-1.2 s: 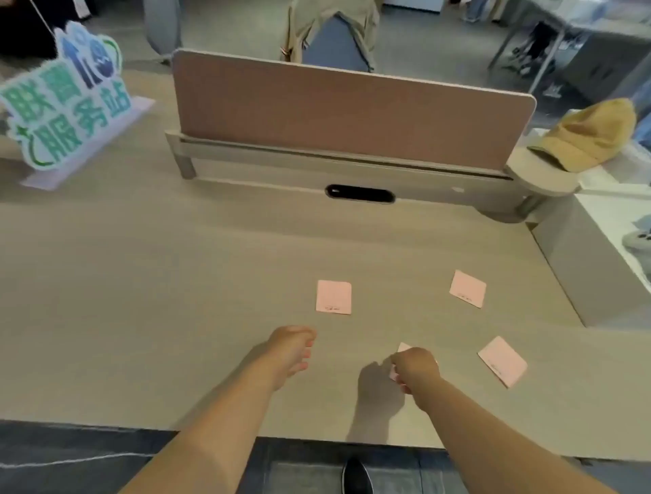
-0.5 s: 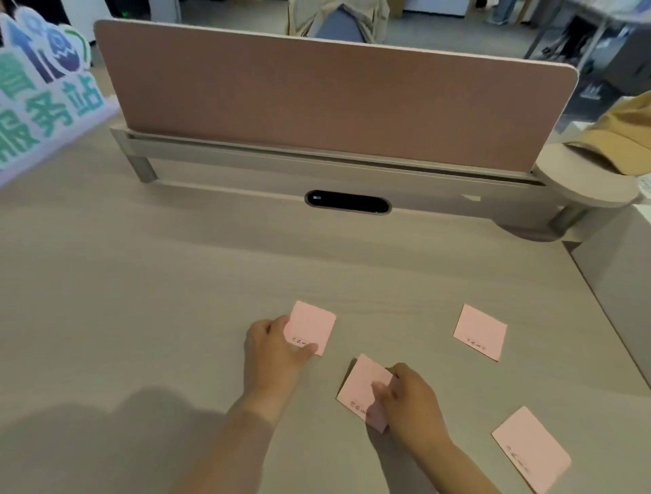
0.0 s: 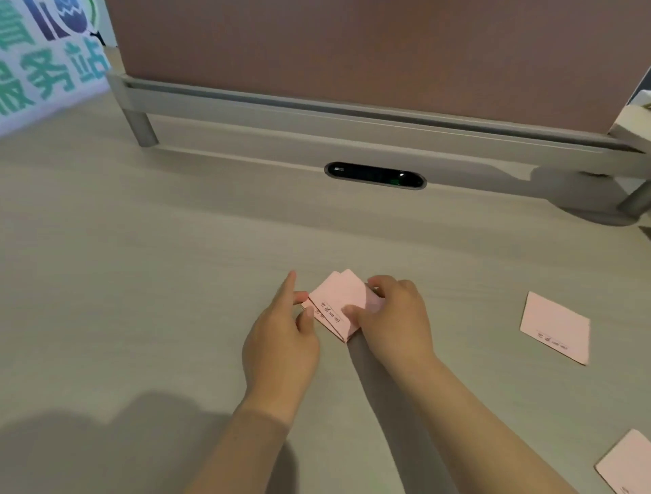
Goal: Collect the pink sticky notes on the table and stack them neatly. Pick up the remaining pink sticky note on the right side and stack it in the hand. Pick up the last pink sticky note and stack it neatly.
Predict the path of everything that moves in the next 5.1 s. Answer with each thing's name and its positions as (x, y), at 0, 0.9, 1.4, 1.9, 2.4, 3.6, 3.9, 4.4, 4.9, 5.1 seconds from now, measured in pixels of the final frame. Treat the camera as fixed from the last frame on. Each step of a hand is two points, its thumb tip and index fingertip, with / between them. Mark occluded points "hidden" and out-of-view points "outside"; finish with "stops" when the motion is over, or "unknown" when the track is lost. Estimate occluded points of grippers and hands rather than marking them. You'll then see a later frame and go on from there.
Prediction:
pink sticky note pad: (332, 307) (392, 306) (447, 309) (462, 316) (448, 324) (484, 343) (476, 321) (473, 319) (540, 347) (526, 340)
pink sticky note pad: (345, 303) (394, 313) (450, 315) (467, 322) (453, 330) (493, 350) (485, 331) (480, 325) (552, 359) (537, 351)
pink sticky note pad: (556, 327) (556, 327) (556, 327) (543, 328) (539, 328) (504, 360) (494, 342) (486, 332) (562, 367) (546, 358)
pink sticky note pad: (630, 466) (630, 466) (630, 466) (630, 466) (630, 466) (630, 466) (630, 466) (630, 466) (638, 478) (629, 472)
left hand: (307, 309)/(290, 268) (363, 317)/(375, 329) (418, 315)/(429, 331) (429, 324)/(448, 353) (420, 336)/(435, 343) (467, 348)/(482, 356) (452, 329)/(480, 335) (451, 328)/(438, 347) (509, 345)/(520, 384) (502, 344)/(507, 365)
right hand: (349, 304)/(365, 285) (422, 319)/(412, 326) (492, 324)/(481, 345) (559, 340)/(558, 298) (554, 341)/(537, 315) (512, 325)/(509, 315) (518, 325)/(503, 303) (513, 331)/(496, 323) outside/(634, 433) outside/(650, 438)

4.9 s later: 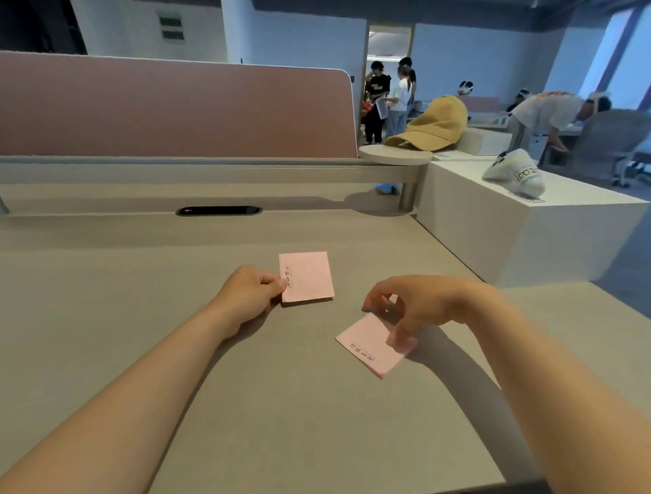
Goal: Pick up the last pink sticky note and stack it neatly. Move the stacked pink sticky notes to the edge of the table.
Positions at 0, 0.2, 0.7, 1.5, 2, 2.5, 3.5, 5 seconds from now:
pink sticky note pad: (306, 277) (300, 277) (282, 271) (292, 269) (284, 265) (284, 270) (338, 249) (378, 217)
pink sticky note pad: (306, 277) (300, 277) (282, 271) (292, 269) (284, 265) (284, 270) (338, 249) (378, 217)
pink sticky note pad: (306, 277) (300, 277) (280, 271) (292, 269) (284, 265) (284, 270) (338, 249) (378, 217)
pink sticky note pad: (376, 344) (373, 344) (311, 253) (293, 269) (283, 265) (283, 271) (338, 247) (378, 216)
left hand: (283, 280)/(285, 300) (277, 280)/(285, 295) (261, 277)/(270, 292) (267, 276)/(278, 289) (259, 273)/(259, 292) (262, 281)/(258, 301) (316, 251)/(327, 254) (362, 201)/(363, 217)
right hand: (392, 344)/(365, 312) (390, 348)/(373, 311) (332, 255)/(325, 246) (309, 260)/(296, 256) (306, 264)/(296, 264) (307, 272)/(297, 277) (361, 250)/(358, 243) (394, 207)/(402, 209)

